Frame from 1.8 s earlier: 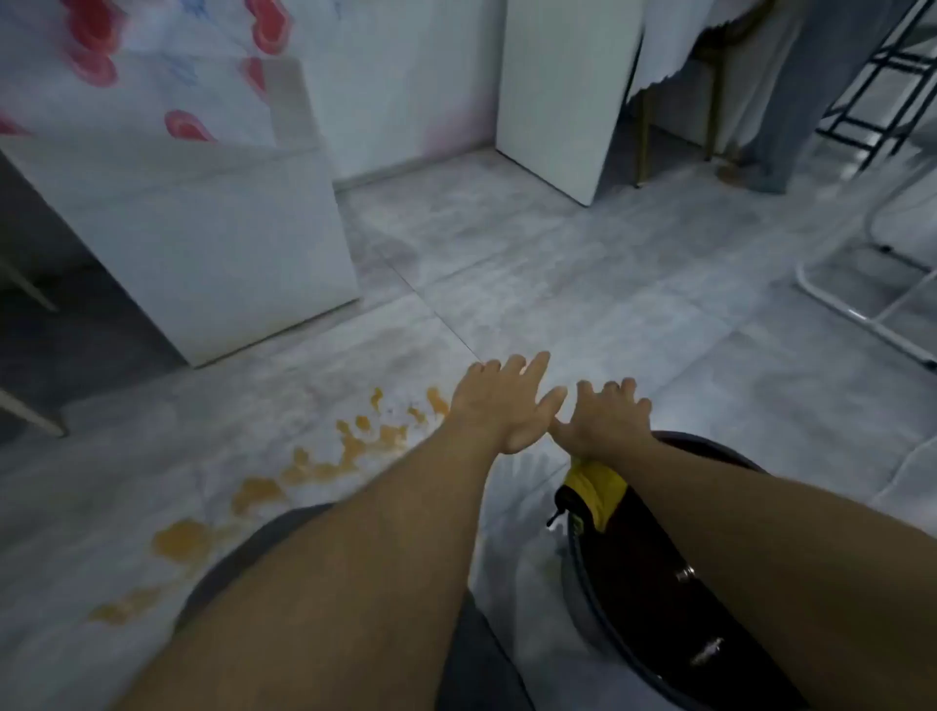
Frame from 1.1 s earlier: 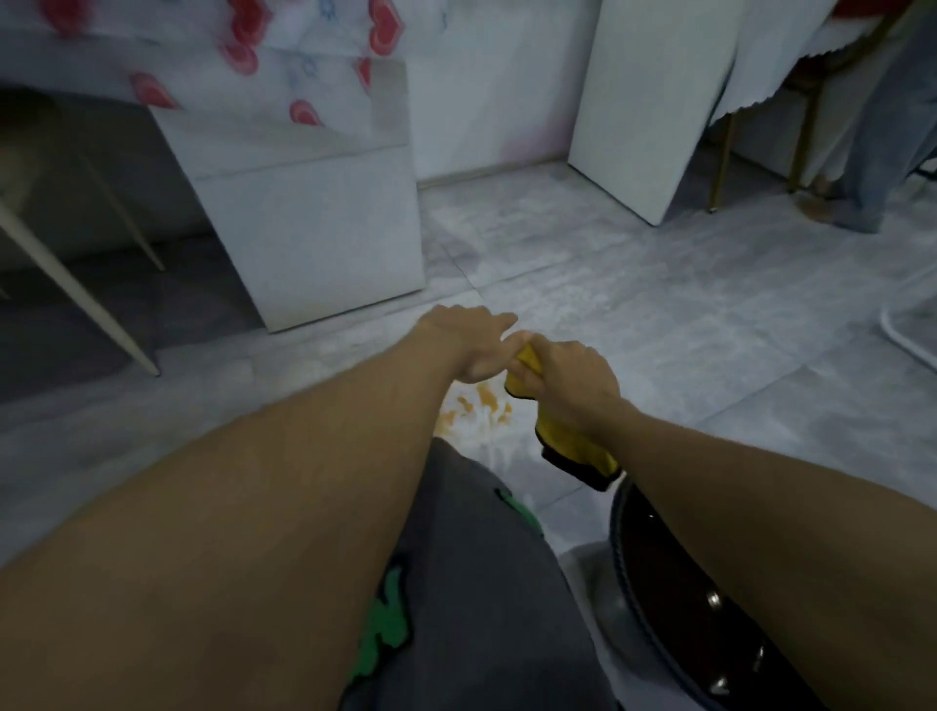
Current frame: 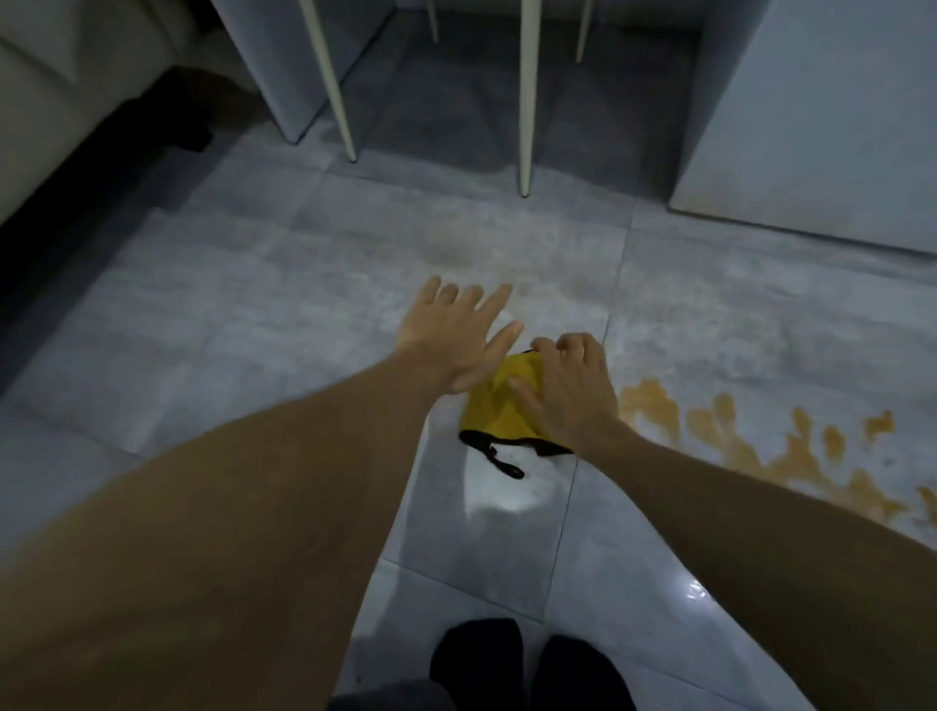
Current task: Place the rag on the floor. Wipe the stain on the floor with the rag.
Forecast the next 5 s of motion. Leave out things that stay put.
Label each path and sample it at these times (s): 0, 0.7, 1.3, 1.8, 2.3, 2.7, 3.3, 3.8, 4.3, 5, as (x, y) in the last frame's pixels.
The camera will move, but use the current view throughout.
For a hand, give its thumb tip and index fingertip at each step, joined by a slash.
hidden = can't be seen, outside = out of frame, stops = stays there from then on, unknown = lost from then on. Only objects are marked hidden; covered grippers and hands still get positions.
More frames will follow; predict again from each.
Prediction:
yellow rag with black trim: (512, 403) (520, 402) (584, 401) (650, 447) (710, 451) (731, 405) (826, 514) (873, 443) outside outside
left hand: (516, 327)/(503, 282) (500, 398)/(488, 355) (563, 404)/(553, 357) (628, 444)/(625, 391) (688, 450)/(686, 399) (721, 412)/(712, 363) (789, 505)/(797, 452) (839, 456)/(833, 407) (919, 590)/(908, 521) outside
right hand: (512, 377)/(537, 345) (486, 409)/(499, 363) (557, 405)/(573, 360) (614, 451)/(639, 405) (672, 453)/(697, 407) (696, 409)/(717, 363) (773, 504)/(805, 461) (804, 439)/(851, 397) (861, 558)/(918, 518) (923, 491)/outside

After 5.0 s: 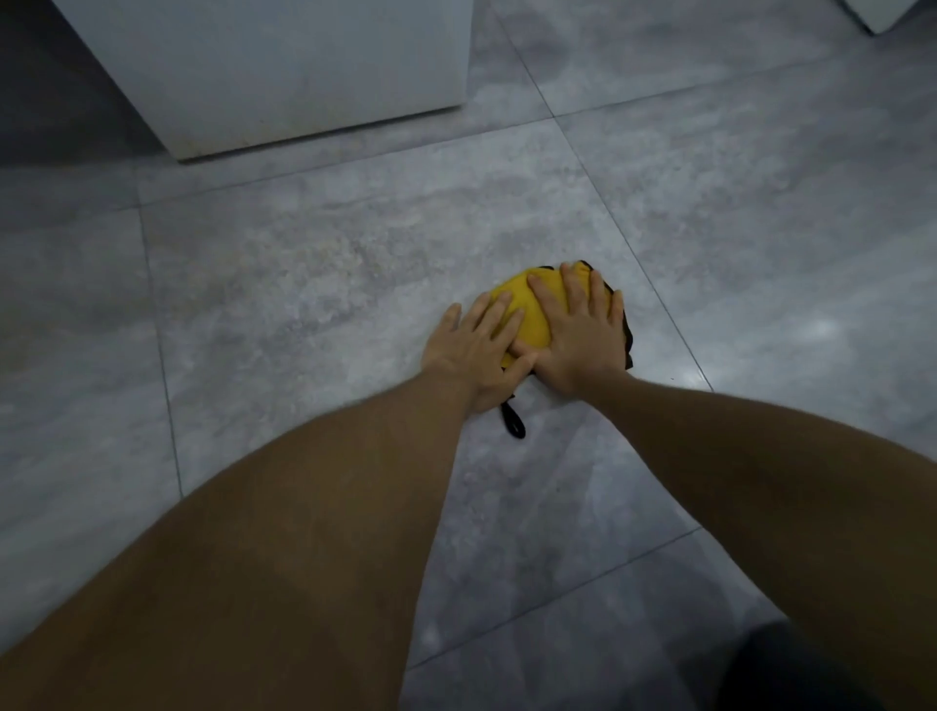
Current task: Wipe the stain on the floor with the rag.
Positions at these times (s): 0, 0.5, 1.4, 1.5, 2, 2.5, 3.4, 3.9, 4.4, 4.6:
yellow rag with black trim: (548, 320) (605, 384) (144, 546) (102, 579) (93, 519) (203, 419) (571, 379) (525, 438) (220, 536) (107, 610)
left hand: (534, 354)/(520, 303) (582, 423)/(575, 369) (98, 590)/(78, 563) (50, 621)/(25, 610) (49, 553)/(17, 555) (172, 440)/(147, 418) (558, 404)/(546, 348) (503, 446)/(488, 409) (174, 572)/(159, 551) (31, 678)/(20, 643)
right hand: (511, 335)/(535, 275) (571, 394)/(593, 334) (99, 597)/(90, 521) (55, 634)/(40, 560) (46, 565)/(26, 502) (176, 439)/(165, 389) (550, 398)/(569, 333) (494, 448)/(507, 385) (174, 583)/(179, 504) (39, 685)/(46, 590)

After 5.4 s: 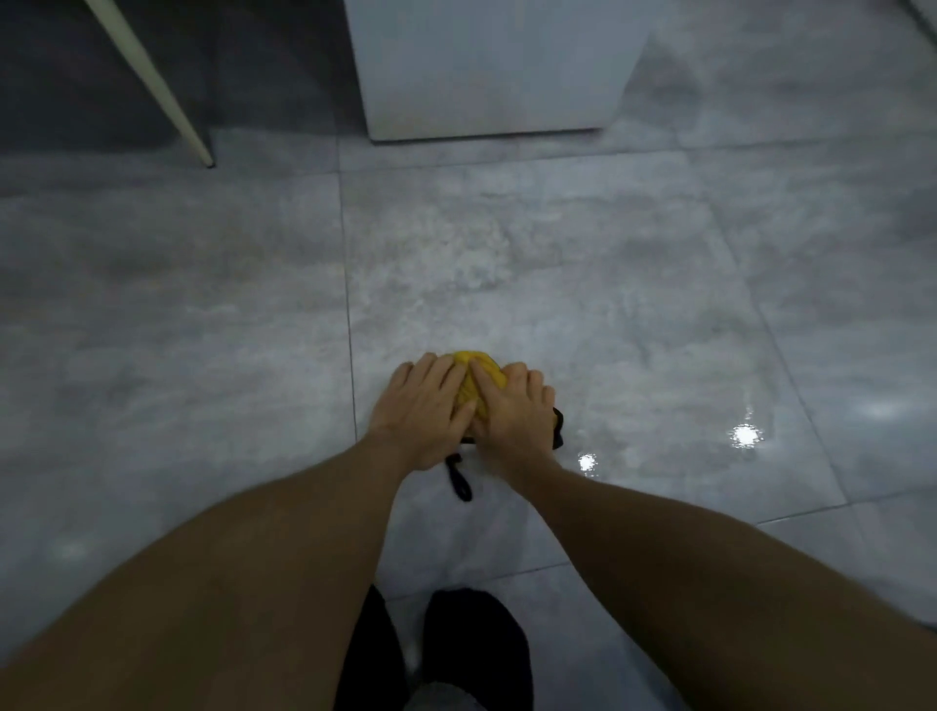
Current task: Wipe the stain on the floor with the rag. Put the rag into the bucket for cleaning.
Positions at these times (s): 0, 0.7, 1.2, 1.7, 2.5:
yellow rag with black trim: (485, 394) outside outside outside outside
left hand: (470, 400)/(460, 376) outside outside outside outside
right hand: (469, 405)/(480, 371) outside outside outside outside

